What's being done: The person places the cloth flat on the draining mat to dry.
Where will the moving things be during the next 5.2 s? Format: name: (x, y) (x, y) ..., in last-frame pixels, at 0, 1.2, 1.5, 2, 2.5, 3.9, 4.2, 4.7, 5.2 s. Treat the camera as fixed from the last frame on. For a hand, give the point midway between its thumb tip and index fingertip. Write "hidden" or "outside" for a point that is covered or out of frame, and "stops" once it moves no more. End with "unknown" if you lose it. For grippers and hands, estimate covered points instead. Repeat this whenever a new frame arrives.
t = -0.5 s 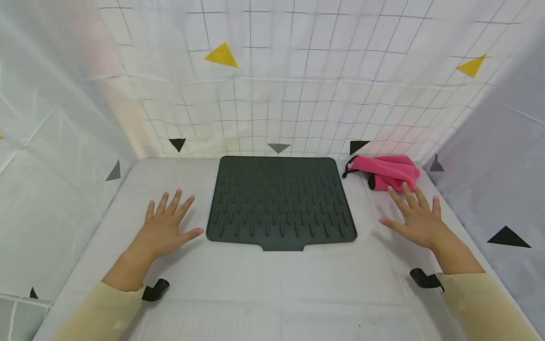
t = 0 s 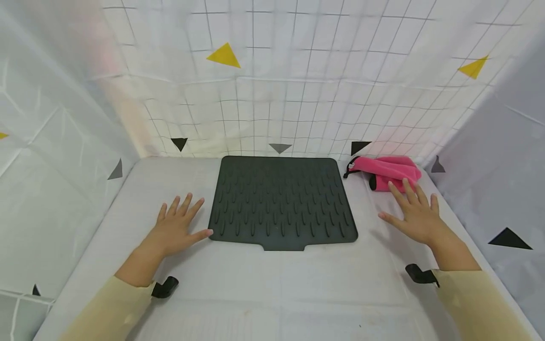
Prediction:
pink cloth with black trim: (388, 172) (388, 172) (388, 172) (388, 172) (388, 172) (381, 172) (374, 170) (355, 163) (328, 162)
right hand: (391, 198) (402, 172) (411, 166) (418, 172) (414, 175) (406, 150) (402, 144) (381, 135) (347, 132)

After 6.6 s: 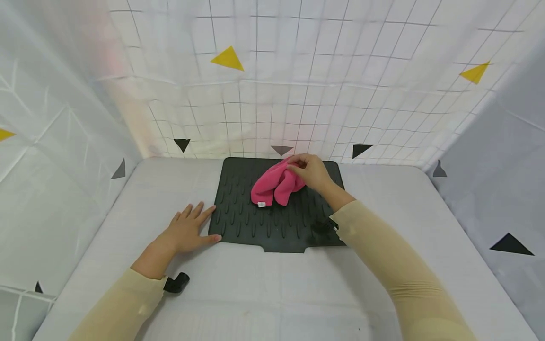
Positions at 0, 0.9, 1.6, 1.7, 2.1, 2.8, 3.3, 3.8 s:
right hand: (293, 166) (308, 160) (314, 171) (314, 173) (311, 175) (307, 176) (305, 179) (312, 173)

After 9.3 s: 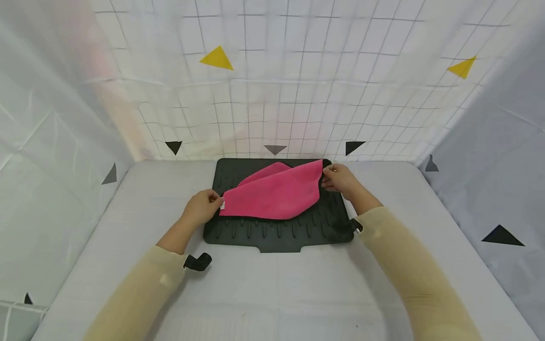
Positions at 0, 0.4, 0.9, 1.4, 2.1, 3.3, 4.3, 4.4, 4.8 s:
pink cloth with black trim: (276, 192) (274, 192) (275, 191) (283, 197) (284, 202) stops
left hand: (226, 201) (226, 200) (228, 205) (232, 219) (233, 229) (231, 208) (247, 195) (249, 193) (253, 186)
right hand: (329, 171) (324, 180) (323, 190) (334, 202) (337, 222) (343, 201) (339, 173) stops

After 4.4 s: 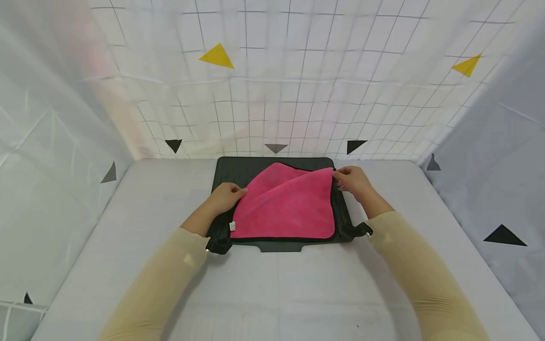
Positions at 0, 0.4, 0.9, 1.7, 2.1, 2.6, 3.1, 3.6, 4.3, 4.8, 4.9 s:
pink cloth with black trim: (285, 204) (285, 203) (282, 205) (281, 203) (281, 196) stops
left hand: (250, 192) (254, 186) (240, 192) (251, 177) (245, 177) (247, 170) (245, 160) (244, 167) (244, 166) (263, 169) (266, 169)
right hand: (340, 173) (338, 171) (337, 176) (326, 172) (326, 168) (322, 169) (325, 158) (321, 166) (321, 163) (302, 170) (297, 170)

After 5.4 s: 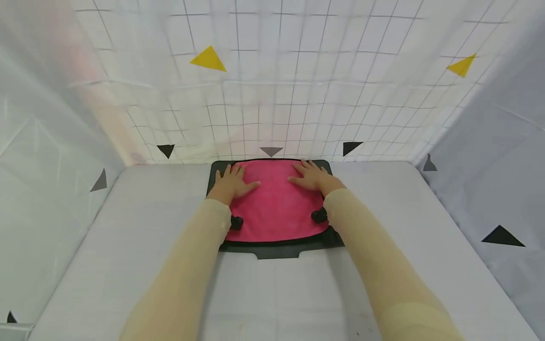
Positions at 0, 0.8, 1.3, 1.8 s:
left hand: (257, 173) (245, 192) (241, 219) (238, 221)

